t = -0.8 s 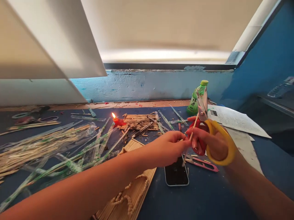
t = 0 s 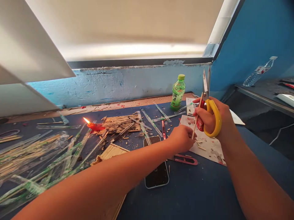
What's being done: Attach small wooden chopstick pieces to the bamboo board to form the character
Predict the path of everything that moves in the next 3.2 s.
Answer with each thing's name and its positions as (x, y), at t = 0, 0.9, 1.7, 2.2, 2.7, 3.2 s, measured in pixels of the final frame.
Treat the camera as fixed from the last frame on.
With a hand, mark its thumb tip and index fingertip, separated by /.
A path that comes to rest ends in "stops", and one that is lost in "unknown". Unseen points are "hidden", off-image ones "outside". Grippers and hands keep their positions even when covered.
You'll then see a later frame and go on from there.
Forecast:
scissors with yellow and red handles: (208, 107) (168, 128) (132, 125) (131, 126) (129, 128) (154, 159)
long wooden chopstick: (198, 116) (152, 152) (110, 149) (109, 150) (106, 151) (107, 142)
short wooden chopstick piece: hidden (137, 180) (117, 171) (118, 172) (119, 175) (111, 170)
left hand: (197, 143)/(198, 141) (143, 172)/(144, 159) (120, 174)/(122, 163) (121, 173)/(119, 174) (122, 178)/(120, 176) (116, 174)/(113, 172)
right hand: (195, 109)/(194, 105) (156, 128)/(154, 124) (121, 133)/(118, 129) (120, 134)/(118, 128) (118, 137)/(117, 131) (151, 176)/(141, 151)

